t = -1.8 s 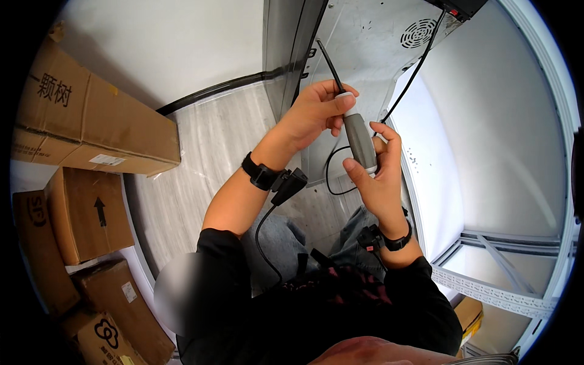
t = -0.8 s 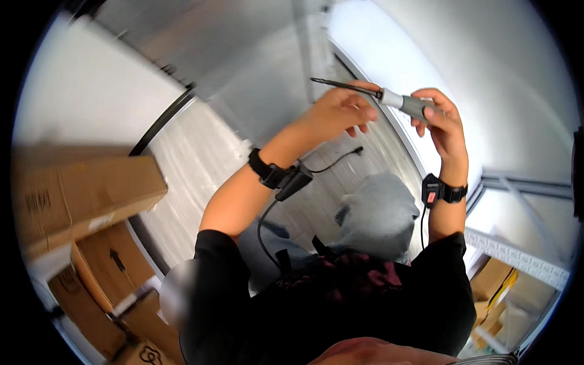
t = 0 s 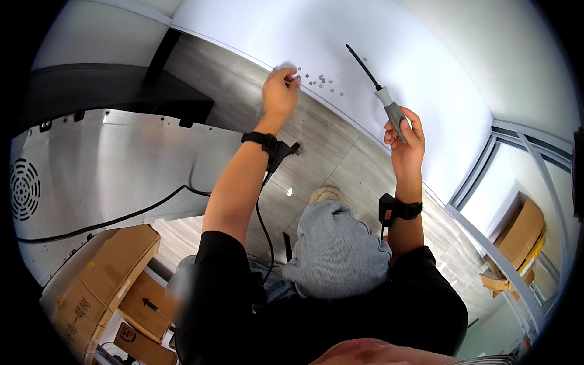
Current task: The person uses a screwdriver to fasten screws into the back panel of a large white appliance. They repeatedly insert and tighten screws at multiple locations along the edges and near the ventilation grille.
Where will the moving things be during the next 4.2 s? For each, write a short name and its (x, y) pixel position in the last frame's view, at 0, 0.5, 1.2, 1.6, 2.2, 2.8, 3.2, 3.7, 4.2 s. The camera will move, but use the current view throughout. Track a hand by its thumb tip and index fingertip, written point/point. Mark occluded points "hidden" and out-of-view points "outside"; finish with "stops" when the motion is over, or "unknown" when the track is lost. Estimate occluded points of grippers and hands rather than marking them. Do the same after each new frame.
gray and white screwdriver: (384, 96) (373, 100) (267, 127) (231, 126) (71, 171) (114, 153) (112, 143) (105, 145) (113, 134)
small metal screw: (298, 78) (299, 78) (182, 134) (144, 142) (74, 138) (90, 104) (87, 95) (84, 99) (83, 102)
left hand: (297, 79)/(294, 71) (298, 79)/(298, 77) (174, 136)/(181, 133) (138, 143)/(143, 140) (74, 142)/(75, 135) (89, 108)/(93, 100) (88, 101)/(92, 94) (86, 104)/(88, 97) (85, 106)/(88, 99)
right hand: (405, 119)/(399, 109) (395, 121)/(390, 111) (302, 132)/(292, 116) (274, 131)/(264, 108) (87, 188)/(75, 152) (154, 185)/(144, 171) (151, 179)/(145, 163) (143, 177)/(137, 162) (131, 182)/(129, 160)

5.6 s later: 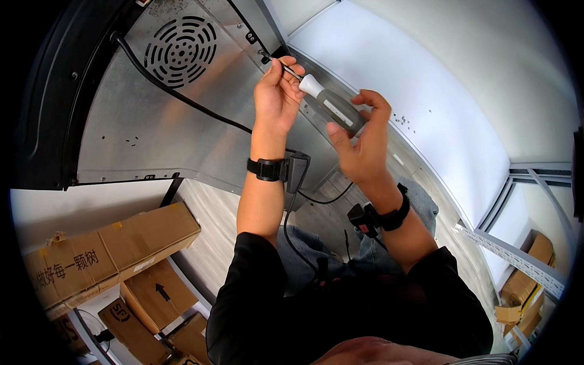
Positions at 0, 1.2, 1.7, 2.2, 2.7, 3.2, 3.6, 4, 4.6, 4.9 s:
gray and white screwdriver: (310, 86) (311, 84) (308, 85) (309, 83) (310, 83) (308, 83) (306, 85) (306, 86) (358, 83) (411, 74)
left hand: (271, 60)/(290, 60) (300, 72)/(305, 63) (298, 71)/(304, 61) (297, 70)/(303, 60) (296, 72)/(304, 55) (300, 73)/(309, 60) (299, 71)/(309, 60) (297, 71)/(309, 64) (341, 72)/(352, 65) (374, 102)/(373, 98)
right hand: (337, 118)/(359, 96) (332, 123)/(364, 89) (335, 116)/(362, 91) (330, 120)/(364, 89) (332, 115)/(362, 91) (335, 113)/(351, 102) (327, 121)/(348, 110) (335, 113)/(348, 98) (389, 102)/(391, 94) (433, 98)/(431, 94)

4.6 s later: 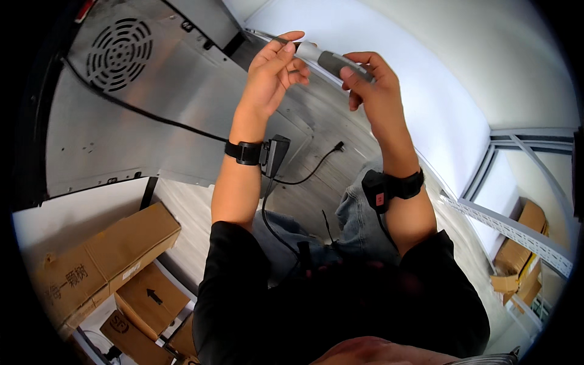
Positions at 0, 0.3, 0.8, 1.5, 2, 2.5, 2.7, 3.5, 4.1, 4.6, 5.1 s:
gray and white screwdriver: (308, 52) (368, 37) (381, 38) (322, 72) (232, 143) (204, 166) (195, 178) (177, 195) (173, 199) stops
small metal screw: hidden hidden (348, 84) (256, 81) (163, 183) (156, 186) (158, 182) (140, 160) (139, 160) (139, 163) (147, 160)
left hand: (288, 44)/(302, 36) (335, 74)/(335, 70) (349, 86)/(349, 82) (250, 81)/(257, 77) (161, 188)/(162, 181) (154, 190)/(155, 185) (154, 185)/(158, 177) (141, 166)/(146, 156) (139, 166)/(144, 156) (139, 168)/(145, 158) (145, 165)/(152, 156)
right hand: (342, 68)/(347, 60) (395, 60)/(393, 57) (404, 61)/(404, 58) (370, 78)/(363, 60) (272, 125)/(262, 111) (235, 161)/(231, 143) (224, 181)/(219, 161) (210, 215)/(199, 210) (205, 219)/(193, 215) (201, 222)/(191, 213) (204, 229)/(200, 214)

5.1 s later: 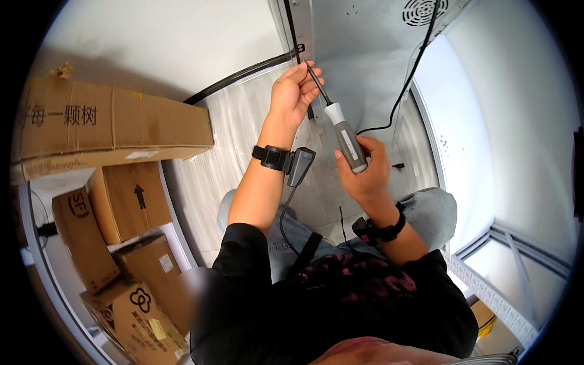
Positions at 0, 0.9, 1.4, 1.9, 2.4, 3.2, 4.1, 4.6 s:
gray and white screwdriver: (334, 113) (334, 116) (338, 114) (334, 112) (330, 116) (331, 117) (487, 147) (463, 160)
left hand: (301, 64)/(312, 64) (311, 72)/(324, 74) (317, 74)/(329, 79) (317, 75)/(328, 78) (314, 76)/(325, 82) (314, 74)/(322, 67) (432, 143)/(431, 142) (433, 136)/(434, 131)
right hand: (340, 154)/(359, 140) (342, 153)/(360, 143) (351, 150)/(367, 140) (355, 150)/(367, 141) (341, 152)/(357, 143) (348, 148)/(349, 138) (498, 167)/(491, 156) (468, 176)/(465, 167)

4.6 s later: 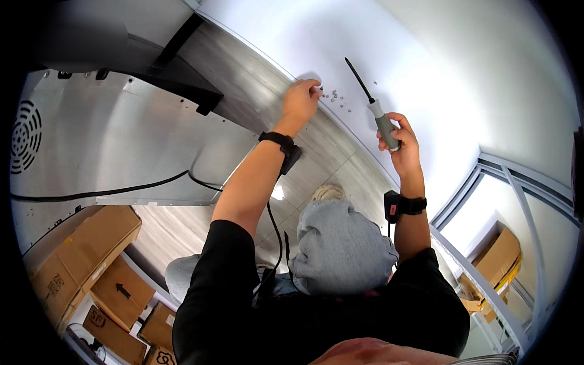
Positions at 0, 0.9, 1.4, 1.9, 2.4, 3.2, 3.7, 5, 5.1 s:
gray and white screwdriver: (376, 109) (288, 109) (279, 111) (242, 103) (151, 86) (188, 114) (180, 113) (183, 107) (182, 106)
small metal screw: (320, 89) (215, 103) (207, 107) (191, 99) (162, 74) (156, 70) (145, 65) stops
left hand: (317, 92)/(317, 83) (209, 106)/(215, 102) (200, 109)/(206, 107) (185, 100)/(193, 97) (160, 77)/(164, 75) (151, 72)/(159, 69) (145, 70)/(152, 65) (148, 72)/(157, 67) (148, 72)/(158, 66)
right hand: (395, 132)/(386, 117) (323, 117)/(305, 105) (314, 117)/(297, 104) (292, 111)/(266, 93) (194, 72)/(188, 40) (216, 141)/(225, 121) (205, 145)/(215, 124) (199, 152)/(225, 121) (195, 152)/(224, 123)

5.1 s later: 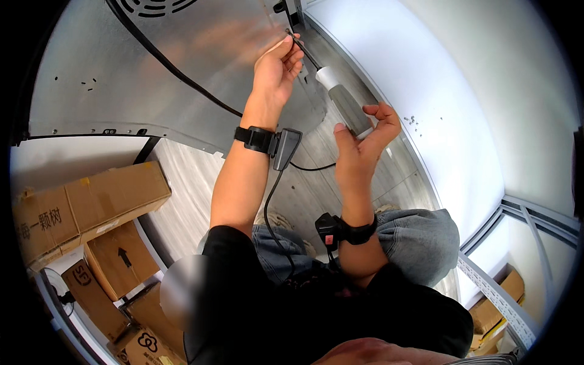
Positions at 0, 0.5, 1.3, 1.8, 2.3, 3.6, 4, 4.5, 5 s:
gray and white screwdriver: (327, 78) (325, 77) (322, 79) (322, 78) (322, 79) (319, 82) (318, 81) (325, 77) (340, 75)
right hand: (347, 115)/(373, 103) (346, 115)/(369, 105) (341, 117)/(360, 106) (334, 119)/(366, 105) (341, 119)/(365, 109) (337, 117)/(352, 109) (332, 116)/(350, 107) (359, 107)/(332, 122) (353, 110)/(337, 120)

